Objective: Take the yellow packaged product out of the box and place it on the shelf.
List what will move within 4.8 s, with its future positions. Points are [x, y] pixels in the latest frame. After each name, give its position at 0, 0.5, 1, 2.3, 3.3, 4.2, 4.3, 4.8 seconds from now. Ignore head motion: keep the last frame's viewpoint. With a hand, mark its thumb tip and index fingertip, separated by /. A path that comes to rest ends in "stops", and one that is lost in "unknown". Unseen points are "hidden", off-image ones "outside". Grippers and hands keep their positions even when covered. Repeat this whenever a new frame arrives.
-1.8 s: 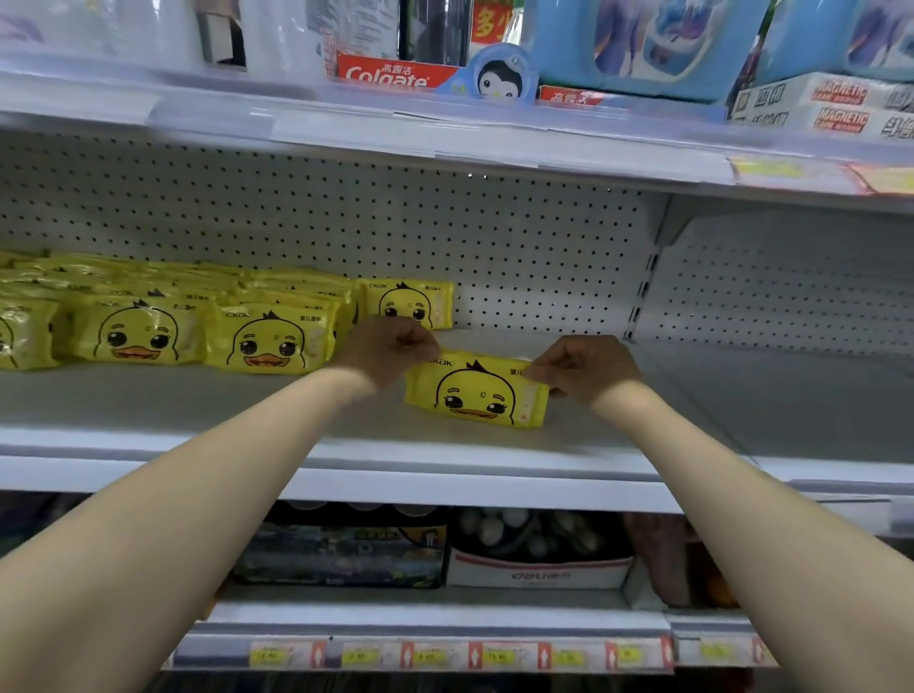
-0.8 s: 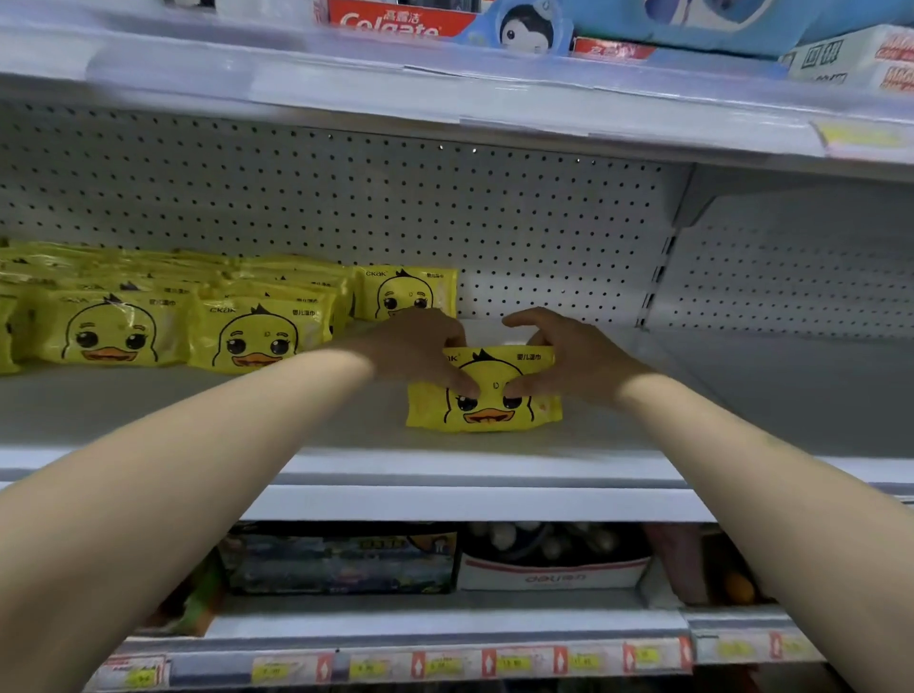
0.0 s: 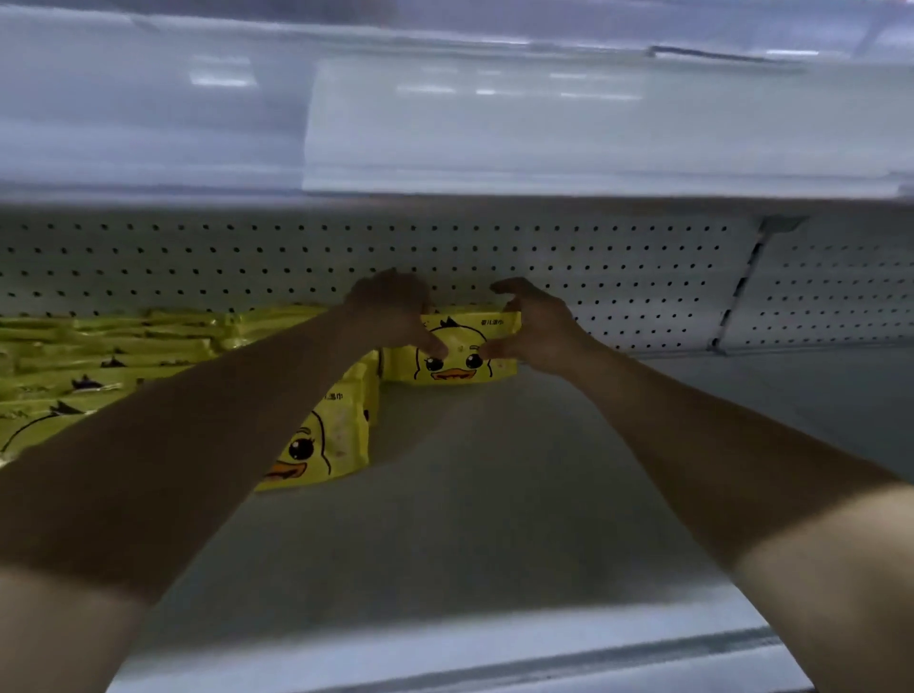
yellow duck wipes pack: [454, 349] [449, 348] [444, 346] [413, 422] stops
left hand: [450, 356]/[420, 309] [440, 359]/[403, 313] [447, 332]/[398, 290] unknown
right hand: [478, 358]/[493, 289] [466, 355]/[493, 295] [499, 359]/[520, 303] unknown

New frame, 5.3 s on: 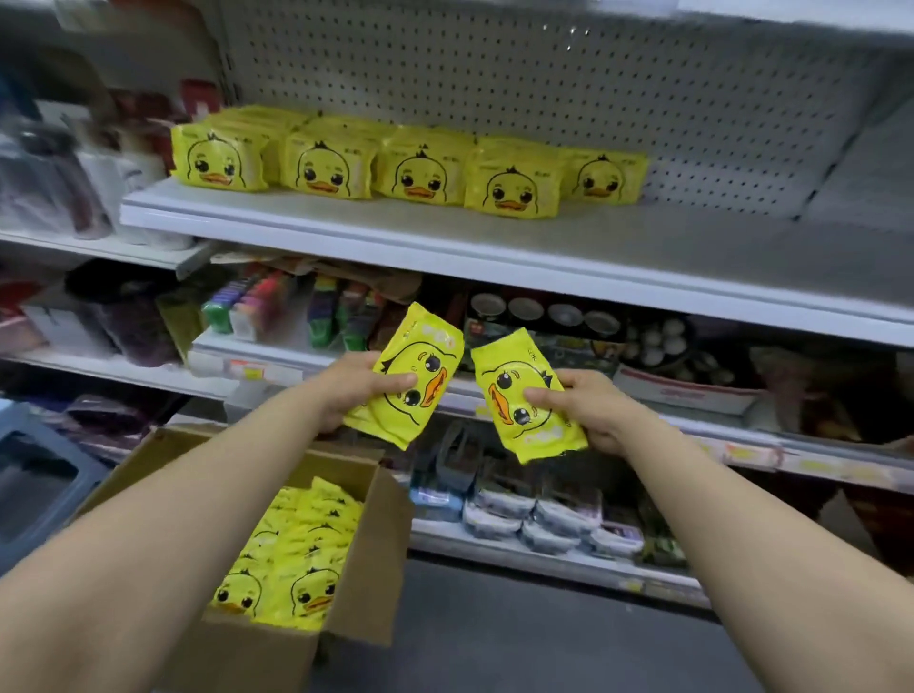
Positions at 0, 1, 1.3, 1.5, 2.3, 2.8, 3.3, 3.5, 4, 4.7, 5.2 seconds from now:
yellow duck wipes pack: [408, 376] [609, 181] [608, 182] [603, 184] [603, 182] [591, 150] hidden hidden hidden hidden hidden
yellow duck wipes pack: [526, 396] [695, 249] [689, 251] [687, 247] [658, 249] [602, 222] [594, 201] [596, 189] stops
left hand: [416, 387]/[417, 379] [621, 183]/[610, 156] [615, 184]/[604, 167] [607, 189]/[600, 170] [607, 184]/[605, 155] [594, 130]/[578, 119] [590, 150]/[563, 154] [570, 205]/[540, 188] [445, 307]/[405, 277] [238, 391]/[208, 376] [204, 475]/[190, 471]
right hand: [524, 405]/[523, 394] [700, 226]/[704, 220] [690, 223]/[692, 217] [685, 218]/[686, 209] [659, 213]/[658, 194] [604, 189]/[611, 168] [615, 174]/[630, 141] [613, 211]/[623, 168] [525, 305]/[518, 251] [303, 382]/[298, 343] [250, 480]/[267, 462]

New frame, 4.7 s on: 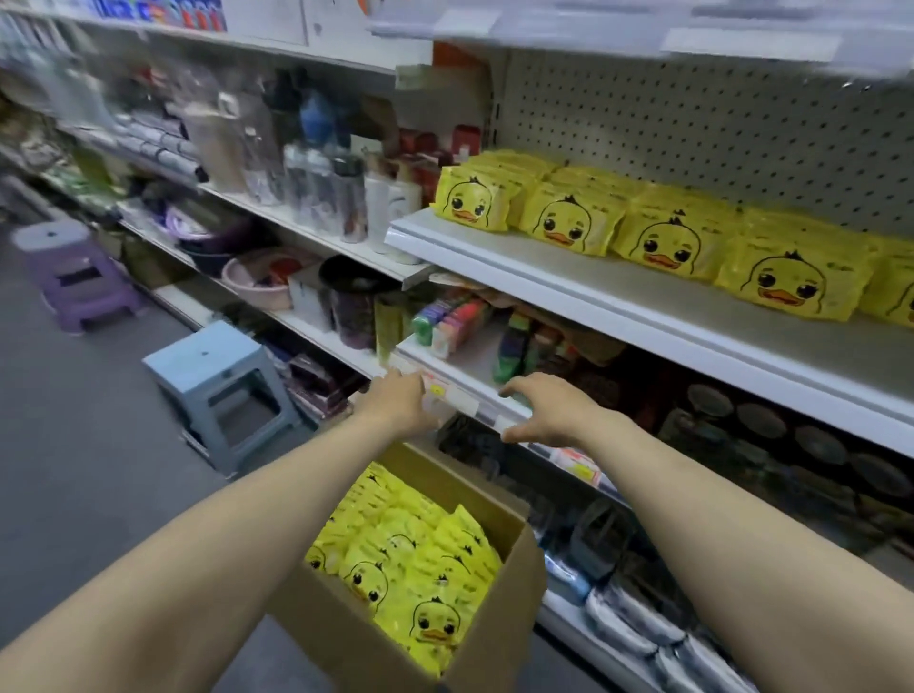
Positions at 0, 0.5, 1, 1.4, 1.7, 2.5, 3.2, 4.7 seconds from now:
yellow duck wipes pack: hidden hidden [328, 526] [328, 526] [326, 528] [392, 477] [735, 472] outside
yellow duck wipes pack: hidden [390, 544] [390, 544] [390, 544] [377, 548] [448, 510] [913, 543] outside
left hand: [440, 423]/[418, 399] [377, 472]/[365, 461] [314, 535]/[316, 515] [313, 543]/[326, 515] [319, 537]/[318, 529] [402, 461]/[393, 459] [742, 480]/[724, 454] outside
right hand: [500, 436]/[501, 392] [412, 494]/[427, 479] [375, 548]/[389, 542] [368, 566]/[382, 555] [378, 566]/[384, 562] [446, 479]/[447, 497] outside/[886, 526] outside

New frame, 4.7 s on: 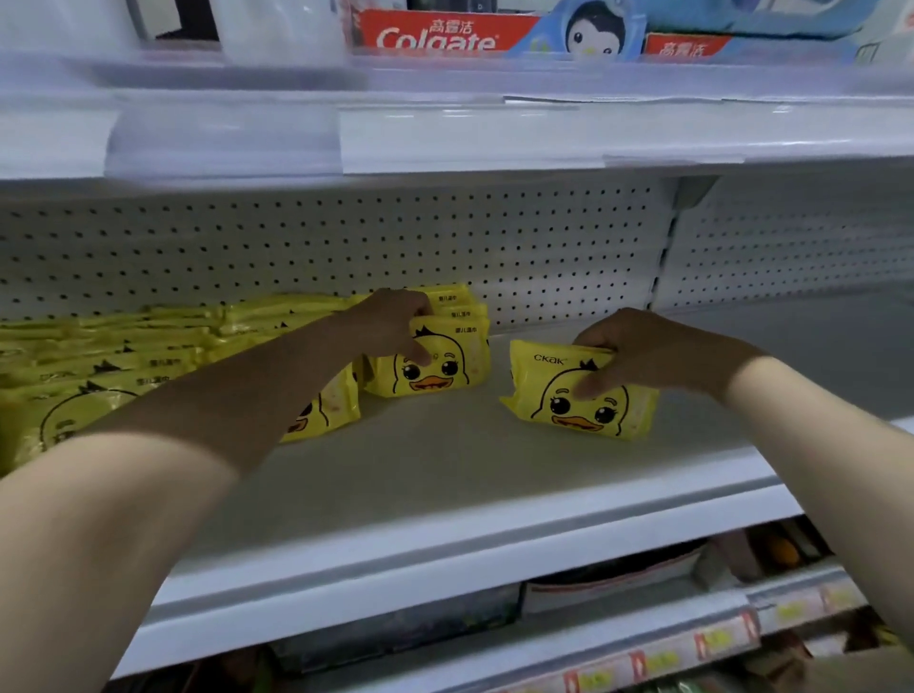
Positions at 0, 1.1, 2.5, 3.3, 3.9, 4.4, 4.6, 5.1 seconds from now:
yellow duck wipes pack: [427, 356] [412, 322] hidden hidden hidden hidden hidden hidden
yellow duck wipes pack: [581, 390] [428, 378] [435, 386] stops
left hand: [433, 363]/[429, 319] [390, 357]/[382, 341] outside outside outside outside outside outside
right hand: [576, 396]/[574, 379] [440, 377]/[433, 332] outside outside outside outside outside outside

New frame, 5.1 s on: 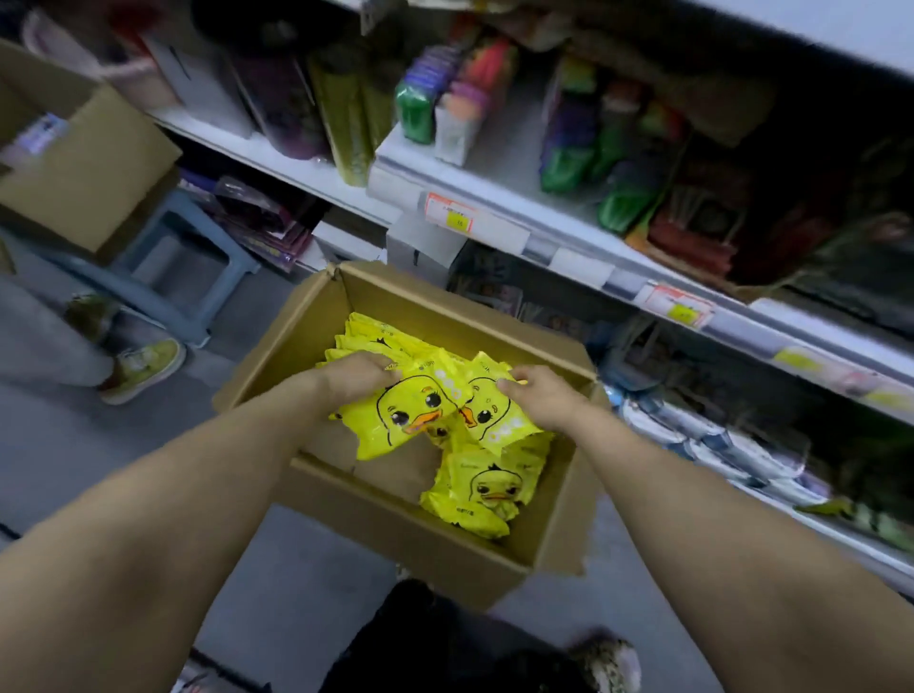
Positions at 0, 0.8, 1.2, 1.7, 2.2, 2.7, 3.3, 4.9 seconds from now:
yellow duck wipes pack: [400, 409] outside outside outside outside outside outside outside
yellow duck wipes pack: [490, 403] outside outside outside outside outside hidden outside
left hand: [405, 370]/[396, 367] outside outside outside outside outside outside outside
right hand: [493, 378]/[508, 374] outside outside outside outside unknown

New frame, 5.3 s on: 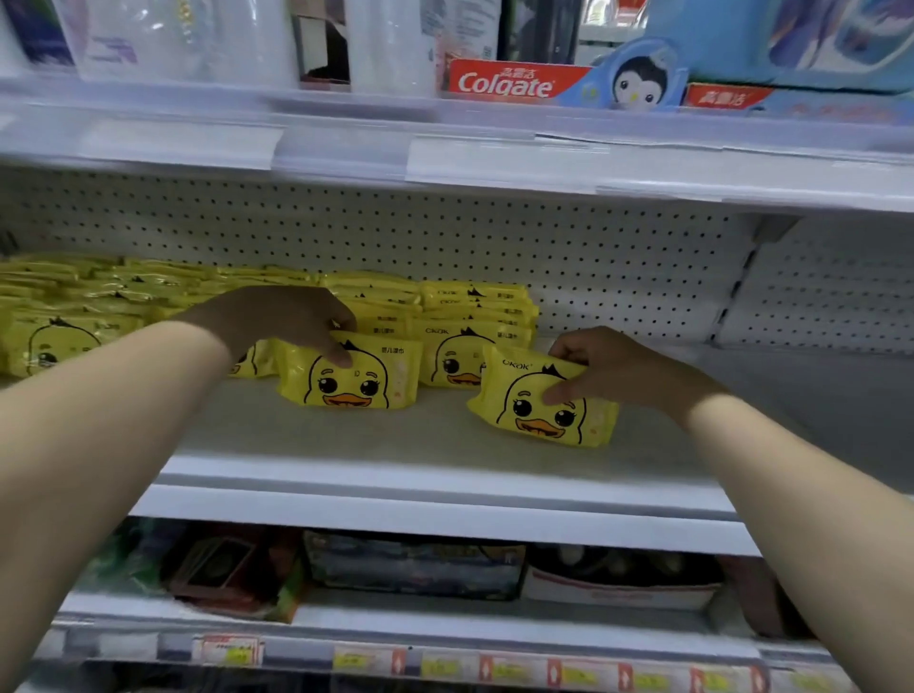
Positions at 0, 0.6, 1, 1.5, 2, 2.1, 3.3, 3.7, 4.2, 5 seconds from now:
yellow duck wipes pack: [389, 384] [341, 370] [341, 370] [341, 370] [341, 370] [341, 370] [341, 370] hidden hidden hidden
yellow duck wipes pack: [543, 397] [497, 391] [477, 385] [470, 367] [465, 370] [458, 377] [205, 522] hidden hidden hidden
right hand: [544, 403]/[548, 378] [497, 393]/[497, 358] [493, 383]/[500, 353] [486, 355]/[495, 332] [494, 360]/[506, 327] [489, 376]/[505, 335] outside outside outside outside

